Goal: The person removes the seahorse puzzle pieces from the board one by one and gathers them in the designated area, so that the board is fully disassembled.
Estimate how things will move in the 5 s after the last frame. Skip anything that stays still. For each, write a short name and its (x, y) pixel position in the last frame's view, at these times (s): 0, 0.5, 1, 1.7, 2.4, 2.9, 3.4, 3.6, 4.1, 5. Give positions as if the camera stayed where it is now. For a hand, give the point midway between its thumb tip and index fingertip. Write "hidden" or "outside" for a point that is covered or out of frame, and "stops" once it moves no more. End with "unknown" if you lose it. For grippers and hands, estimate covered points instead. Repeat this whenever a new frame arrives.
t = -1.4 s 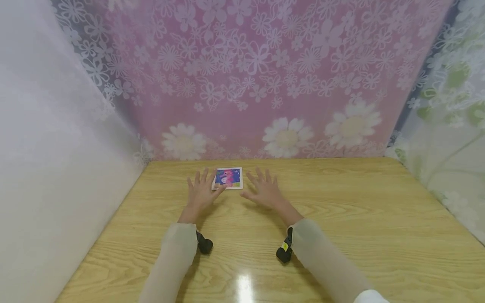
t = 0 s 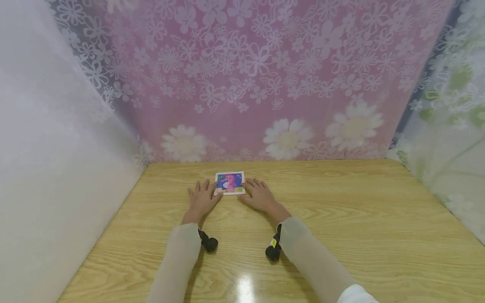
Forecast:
white-framed seahorse puzzle board: (230, 183) (232, 187) (235, 191) (239, 197) (248, 202) (260, 208) (266, 212) (268, 213) (273, 217) (279, 225)
blue and green puzzle piece: (221, 177) (224, 180) (226, 184) (230, 190) (239, 195) (249, 199) (255, 203) (257, 205) (261, 209) (267, 215)
pink seahorse head puzzle piece: (230, 177) (232, 180) (235, 184) (238, 189) (248, 194) (258, 200) (264, 203) (266, 205) (271, 209) (277, 216)
left hand: (225, 186) (228, 191) (231, 195) (235, 200) (244, 206) (254, 211) unknown
right hand: (245, 189) (248, 193) (250, 196) (256, 201) (266, 207) (277, 213) (284, 217) unknown

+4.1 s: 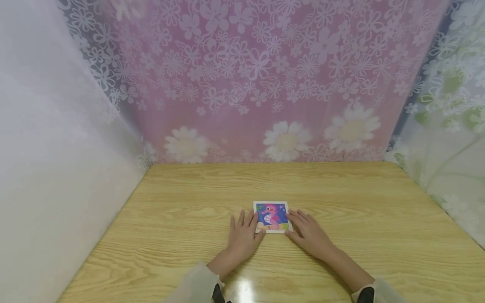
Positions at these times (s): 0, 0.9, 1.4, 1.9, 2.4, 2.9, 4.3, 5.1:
white-framed seahorse puzzle board: (272, 216) (278, 224) stops
right hand: (291, 222) (297, 230) (297, 227) (275, 210) (269, 212) (268, 212) (265, 209) (266, 207)

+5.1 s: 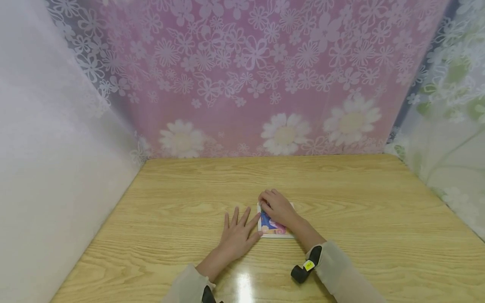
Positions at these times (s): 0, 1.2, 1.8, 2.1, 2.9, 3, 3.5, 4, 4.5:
blue and green puzzle piece: hidden (265, 210) (264, 209) (265, 209) (275, 202) (279, 202) (295, 200) (307, 203) (313, 206)
right hand: (265, 202) (270, 205) (269, 204) (270, 203) (279, 197) (282, 197) (299, 195) (310, 197) (317, 200)

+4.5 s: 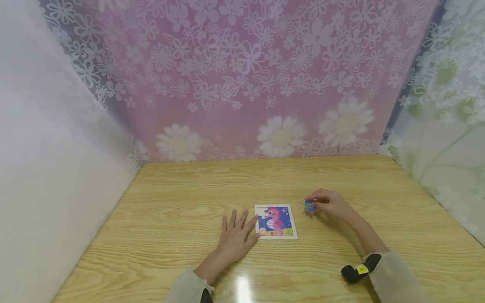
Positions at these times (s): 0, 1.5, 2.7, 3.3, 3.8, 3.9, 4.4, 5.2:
right hand: (313, 201) (313, 206) (314, 205) (313, 205) (314, 203) (314, 201) (297, 200) (274, 208)

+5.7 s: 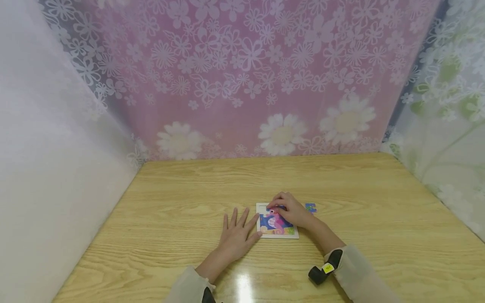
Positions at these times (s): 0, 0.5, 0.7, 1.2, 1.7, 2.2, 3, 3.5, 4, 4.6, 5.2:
pink seahorse head puzzle piece: (274, 210) (275, 210) (274, 210) (275, 210) (275, 210) (274, 209) (275, 209) (274, 208) (276, 206) (287, 204) (305, 201)
right hand: (275, 208) (277, 208) (277, 208) (279, 205) (279, 206) (275, 208) (278, 203) (278, 202) (279, 200) (291, 197) (308, 195)

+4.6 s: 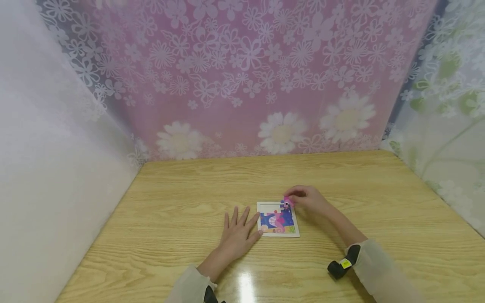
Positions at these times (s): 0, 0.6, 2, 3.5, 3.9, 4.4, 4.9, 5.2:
pink seahorse head puzzle piece: (287, 203) (305, 200) (334, 202) stops
right hand: (291, 196) (308, 193) (337, 196) (339, 201) stops

